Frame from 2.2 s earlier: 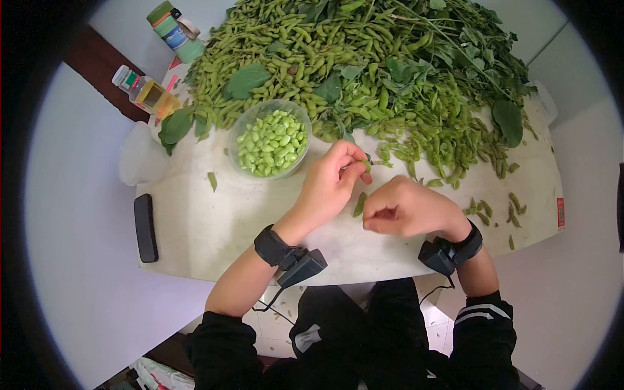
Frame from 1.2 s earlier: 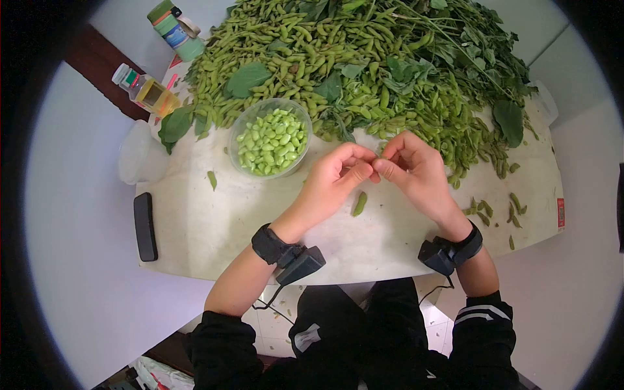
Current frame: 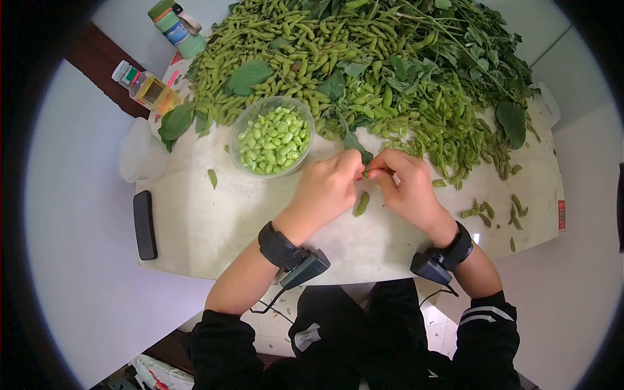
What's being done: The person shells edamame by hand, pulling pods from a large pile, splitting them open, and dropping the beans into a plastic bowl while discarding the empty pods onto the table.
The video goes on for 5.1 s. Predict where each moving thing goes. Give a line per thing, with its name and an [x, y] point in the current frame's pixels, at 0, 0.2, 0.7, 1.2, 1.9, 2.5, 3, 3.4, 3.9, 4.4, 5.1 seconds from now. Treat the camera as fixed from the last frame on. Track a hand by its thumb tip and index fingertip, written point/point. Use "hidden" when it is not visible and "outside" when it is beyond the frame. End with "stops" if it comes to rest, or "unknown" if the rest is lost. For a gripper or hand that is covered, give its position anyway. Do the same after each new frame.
green edamame pod: [366, 174] [367, 170] [371, 157] [371, 158] [373, 158] [373, 159] [375, 161] [372, 166] [368, 164] [382, 150] hidden
left hand: [350, 171]/[353, 170] [349, 168]/[353, 165] [369, 165]/[365, 164] [365, 162]/[370, 169] [366, 160]/[372, 169] [368, 167]/[371, 171] [367, 163]/[369, 171] [367, 161]/[370, 171] [360, 155]/[360, 167] [361, 152]/[360, 170] [359, 151]/[359, 173]
right hand: [378, 172]/[378, 171] [376, 170]/[378, 170] [378, 165]/[380, 160] [380, 162]/[383, 158] [387, 154]/[386, 156] [376, 162]/[378, 165] [383, 159]/[385, 160] [380, 165]/[379, 163] [382, 167]/[377, 160] [391, 155]/[386, 148] [370, 211]/[369, 198]

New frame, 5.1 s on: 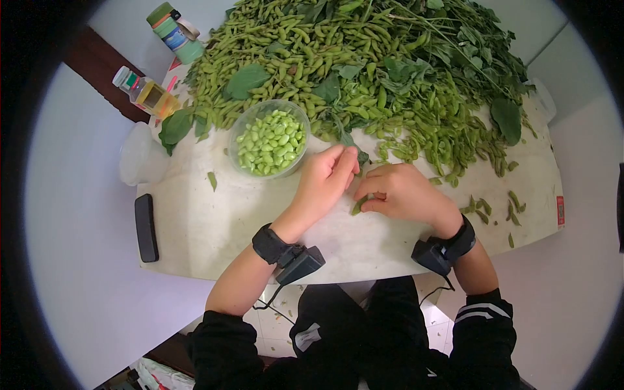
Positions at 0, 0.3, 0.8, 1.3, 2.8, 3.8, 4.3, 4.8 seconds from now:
green edamame pod: [360, 204] [366, 170] [376, 156] [372, 165] [381, 195] [372, 163] [370, 166] [373, 162]
left hand: [354, 151]/[354, 173] [355, 150]/[357, 166] [373, 169]/[368, 175] [361, 161]/[361, 168] [377, 192]/[377, 190] [359, 164]/[364, 157] [364, 175]/[361, 182] [373, 170]/[368, 174]
right hand: [366, 210]/[365, 197] [371, 183]/[375, 171] [381, 159]/[385, 159] [382, 162]/[385, 173] [424, 120]/[416, 142] [383, 147]/[389, 177] [379, 151]/[380, 171] [380, 151]/[379, 164]

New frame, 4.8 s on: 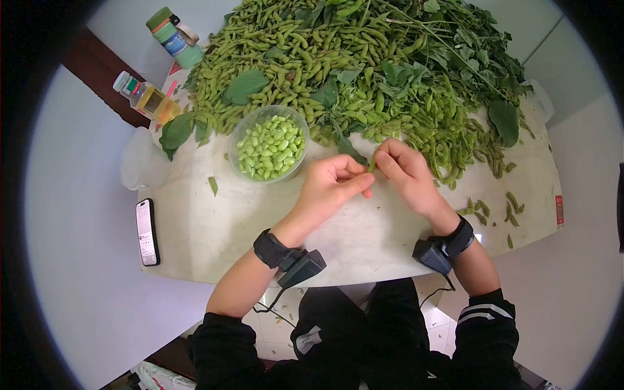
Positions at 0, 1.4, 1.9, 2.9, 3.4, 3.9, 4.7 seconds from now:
green edamame pod: [371, 166] [372, 156] [369, 161] [396, 158] hidden hidden hidden
left hand: [371, 174]/[366, 178] [363, 171]/[360, 180] [360, 171]/[359, 179] [349, 153]/[366, 185] [350, 158]/[370, 182] [366, 179]/[352, 200] [267, 58]/[282, 51]
right hand: [377, 155]/[377, 168] [365, 163]/[371, 170] [367, 165]/[365, 159] [398, 141]/[386, 146] [392, 176]/[361, 150] [385, 153]/[386, 150] [409, 141]/[410, 132]

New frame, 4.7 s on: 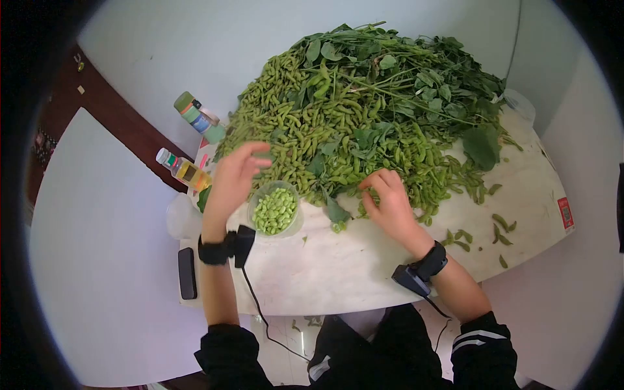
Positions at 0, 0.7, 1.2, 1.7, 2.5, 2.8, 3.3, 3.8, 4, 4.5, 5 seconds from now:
green edamame pod: hidden hidden hidden hidden [350, 203] [348, 208] [339, 211] [330, 213] [334, 213] [346, 211] [339, 214]
left hand: [256, 156]/[266, 149] [304, 151]/[302, 131] [299, 144]/[301, 136] [305, 141]/[300, 137] [340, 207]/[342, 200] [340, 209]/[340, 208] [339, 214]/[343, 217] [321, 209]/[326, 210] [327, 207]/[332, 208] [340, 213]/[338, 208] [340, 216]/[336, 209]
right hand: [369, 194]/[367, 187] [363, 201]/[362, 195] [364, 202]/[361, 196] [364, 203]/[363, 197] [349, 207]/[352, 213] [354, 200]/[353, 211] [344, 216]/[349, 221] [350, 220]/[345, 214] [372, 183]/[369, 165] [351, 206]/[357, 220] [345, 209]/[349, 217]

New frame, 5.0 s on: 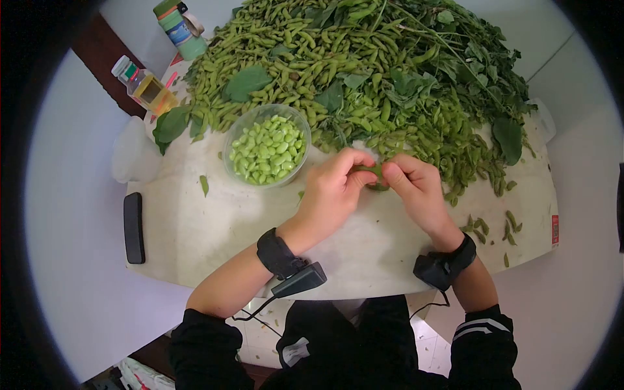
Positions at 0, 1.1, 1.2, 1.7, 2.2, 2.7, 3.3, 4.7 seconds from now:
green edamame pod: [371, 171] [369, 190] [370, 191] [374, 166] [367, 167] [378, 169] [377, 179] [375, 167]
left hand: [371, 174]/[368, 162] [366, 181]/[369, 188] [368, 187]/[370, 195] [373, 173]/[370, 174] [367, 159]/[365, 166] [371, 169]/[370, 184] [370, 183]/[372, 190] [363, 159]/[369, 165]
right hand: [385, 167]/[382, 178] [379, 181]/[385, 186] [379, 182]/[385, 186] [383, 171]/[387, 173] [428, 151]/[415, 153] [380, 177]/[372, 159] [385, 178]/[391, 182] [382, 170]/[383, 162]

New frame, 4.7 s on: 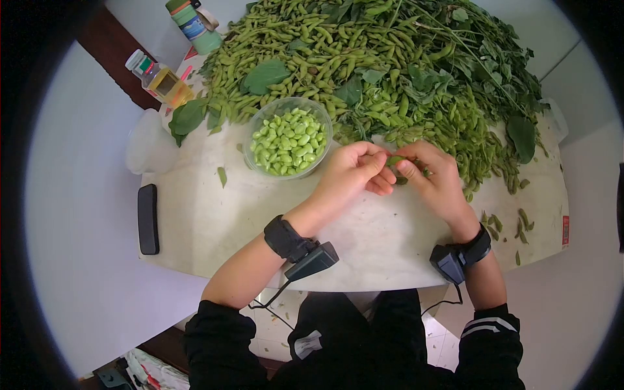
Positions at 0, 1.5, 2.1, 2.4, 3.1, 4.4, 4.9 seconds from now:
green edamame pod: [395, 161] [399, 157] [401, 157] [402, 162] [402, 174] [408, 171] [390, 169]
left hand: [383, 152]/[388, 159] [396, 168]/[393, 173] [400, 170]/[393, 169] [398, 173]/[395, 167] [399, 186]/[392, 179] [397, 166]/[400, 184] [388, 151]/[388, 171]
right hand: [401, 163]/[402, 156] [403, 157]/[398, 163] [410, 157]/[401, 156] [410, 165]/[405, 164] [413, 173]/[410, 177] [411, 176]/[411, 174] [401, 172]/[401, 174]

